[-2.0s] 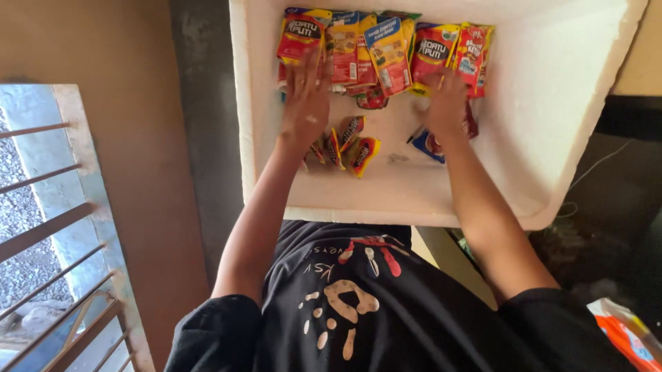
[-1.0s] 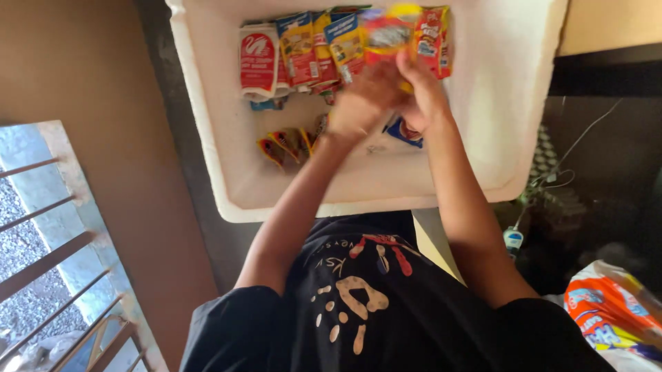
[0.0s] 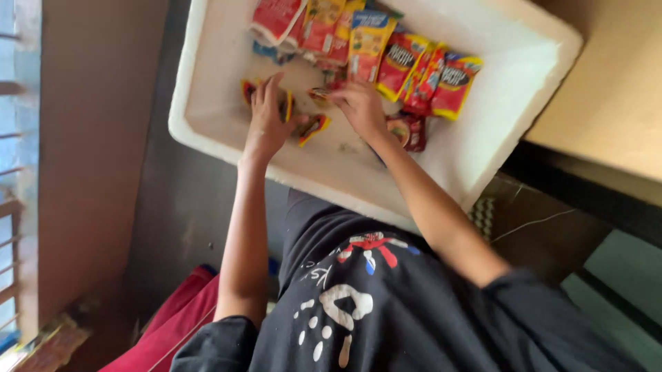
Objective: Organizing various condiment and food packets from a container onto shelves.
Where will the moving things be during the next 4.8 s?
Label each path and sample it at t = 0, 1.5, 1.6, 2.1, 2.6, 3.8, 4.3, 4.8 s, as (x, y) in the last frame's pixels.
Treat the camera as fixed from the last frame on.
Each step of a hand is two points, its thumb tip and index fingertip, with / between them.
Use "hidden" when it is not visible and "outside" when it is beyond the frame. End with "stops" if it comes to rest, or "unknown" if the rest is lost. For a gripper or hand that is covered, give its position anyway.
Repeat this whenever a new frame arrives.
red and yellow Datu Puti pouch: (323, 96) (381, 40) (381, 40) (381, 40) (381, 40) (381, 40) hidden hidden
red and yellow Datu Puti pouch: (311, 127) (329, 110) (347, 96) (393, 53) (429, 65) stops
red and yellow Datu Puti pouch: (287, 105) (287, 105) (287, 105) (287, 105) (280, 87) (399, 88) (388, 42) (388, 42)
red and yellow Datu Puti pouch: (249, 92) (249, 92) (249, 92) (249, 92) (249, 92) (249, 92) (262, 86) (274, 79)
left hand: (303, 114)/(286, 71) (302, 131)/(311, 84) (330, 116)/(341, 85) (384, 57)/(372, 36) (300, 98)/(301, 70) (391, 87)/(391, 85) (274, 82)/(259, 69) (241, 66)/(226, 47)
right hand: (334, 100)/(333, 97) (326, 109)/(324, 104) (343, 99)/(348, 94) (368, 105)/(382, 76) (308, 106)/(296, 78) (398, 104)/(405, 93) (295, 95)/(289, 75) (301, 78)/(299, 77)

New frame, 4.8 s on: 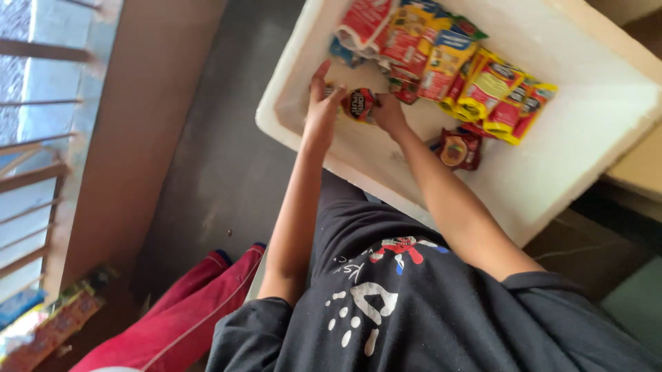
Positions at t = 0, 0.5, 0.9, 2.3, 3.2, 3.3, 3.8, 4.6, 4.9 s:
red and yellow Datu Puti pouch: (357, 103) (461, 146) (516, 110) (478, 122) stops
red and yellow Datu Puti pouch: (345, 105) (345, 105) (345, 105) (411, 121) (430, 97) stops
left hand: (341, 87)/(326, 66) (467, 146)/(472, 126) (501, 112)/(480, 77) (401, 137)/(407, 109) (390, 128)/(389, 111) (389, 121)/(390, 108) (246, 65)/(248, 21) outside outside
right hand: (374, 105)/(372, 103) (486, 133)/(483, 125) (493, 156)/(535, 155) (408, 148)/(420, 120) (417, 134)/(443, 119) (413, 139)/(435, 122) (255, 82)/(244, 44) outside outside

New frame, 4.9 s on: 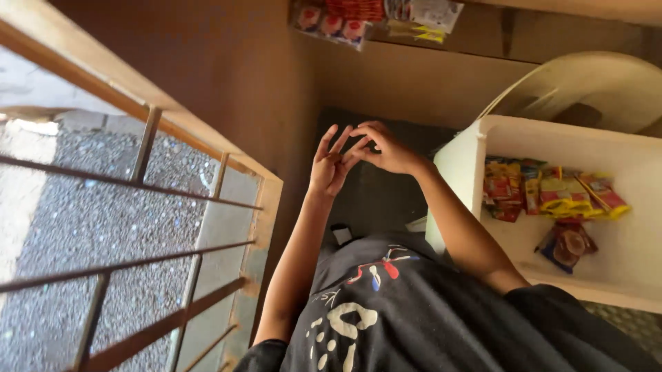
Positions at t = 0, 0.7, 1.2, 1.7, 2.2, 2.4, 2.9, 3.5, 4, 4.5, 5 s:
red coffee sachet: hidden outside outside outside (524, 76) (569, 126) (641, 209) (603, 215) (597, 225) stops
left hand: (341, 158)/(337, 127) (367, 48)/(377, 36) (366, 14)/outside outside (509, 71)/(518, 73) (553, 120)/(560, 120) (626, 206)/(621, 199) (572, 203)/(566, 206) (624, 129)/(628, 123) (445, 43)/(450, 30) (414, 45)/(416, 30)
right hand: (359, 155)/(357, 136) (391, 44)/(387, 23) outside (432, 78)/(423, 33) (537, 114)/(549, 110) (564, 147)/(577, 143) (635, 223)/(649, 221) (622, 222)/(620, 213) (645, 156)/(654, 138) (493, 45)/outside (447, 2)/outside

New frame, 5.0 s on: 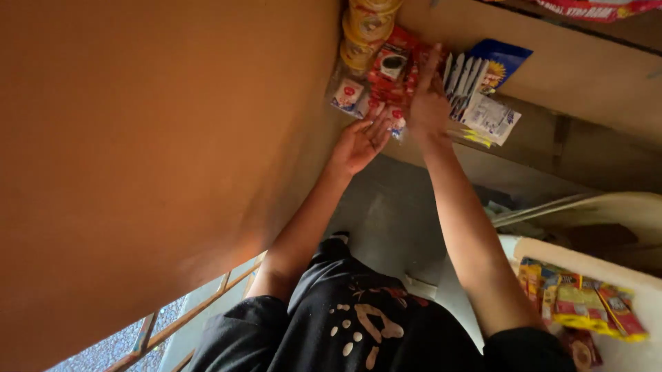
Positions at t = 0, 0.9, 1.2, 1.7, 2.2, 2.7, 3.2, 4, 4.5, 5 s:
red coffee sachet: (419, 67) (488, 244) (519, 299) (522, 337) hidden hidden hidden hidden hidden hidden
red coffee sachet: (392, 60) hidden hidden hidden hidden hidden (382, 31) (438, 138) (534, 284) (558, 339)
left hand: (370, 121)/(378, 106) (522, 244)/(543, 236) (561, 303)/(568, 306) (554, 351)/(539, 328) (538, 277)/(545, 272) (394, 164)/(408, 154) (356, 82)/(362, 70) (415, 126)/(443, 132) (518, 278)/(523, 262) (525, 321)/(513, 296)
right hand: (412, 88)/(438, 46) (533, 282)/(596, 283) (567, 349)/(620, 346) outside/(617, 364) (530, 315)/(570, 290) (409, 200)/(400, 181) (374, 62)/(364, 41) (437, 164)/(461, 140) (534, 303)/(570, 283) (558, 353)/(584, 344)

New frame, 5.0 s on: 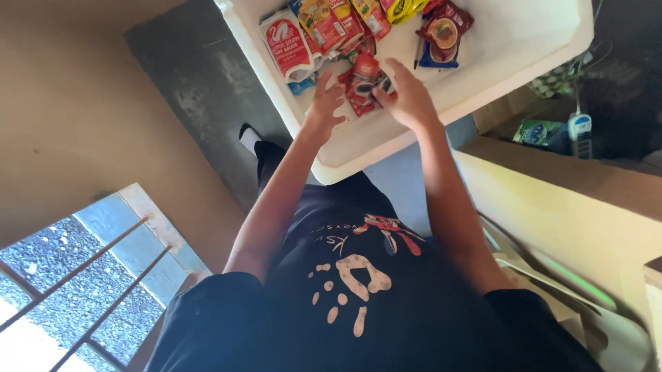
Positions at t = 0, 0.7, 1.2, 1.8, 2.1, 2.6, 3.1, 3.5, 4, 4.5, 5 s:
strip of blue and white Nestea sachets: hidden hidden outside outside outside outside (86, 12) (150, 48) (17, 102) outside outside
left hand: (343, 88)/(331, 71) outside outside outside outside outside (47, 9)/outside (112, 44)/(154, 21) (61, 127)/(80, 103) (30, 220)/(37, 198) (30, 262)/(43, 241)
right hand: (375, 92)/(386, 61) outside outside outside outside outside outside (155, 2)/outside outside outside outside

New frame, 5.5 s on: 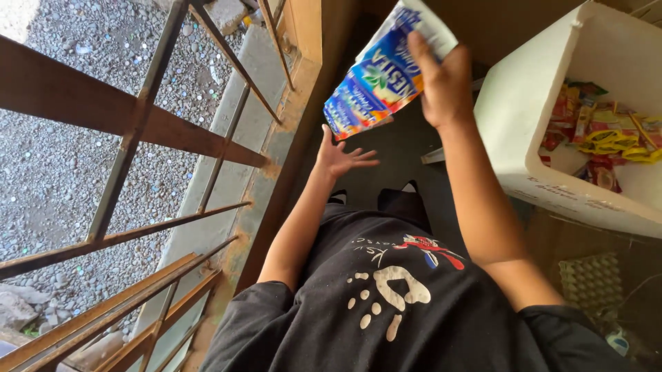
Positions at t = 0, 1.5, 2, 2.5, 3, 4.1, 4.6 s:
strip of blue and white Nestea sachets: (381, 79) (378, 97) (352, 85) (364, 89) (598, 134) outside outside
left hand: (325, 124)/(343, 138) (376, 106)/(355, 69) (339, 77)/(320, 53) (325, 80)/(306, 61) (508, 122)/(509, 93) (589, 172)/(580, 161) (598, 119)/(602, 105)
right hand: (416, 35)/(407, 33) (376, 104)/(382, 88) (390, 88)/(371, 79) (417, 116)/(411, 110) (614, 157)/(625, 138) (651, 187)/outside (598, 140)/(616, 112)

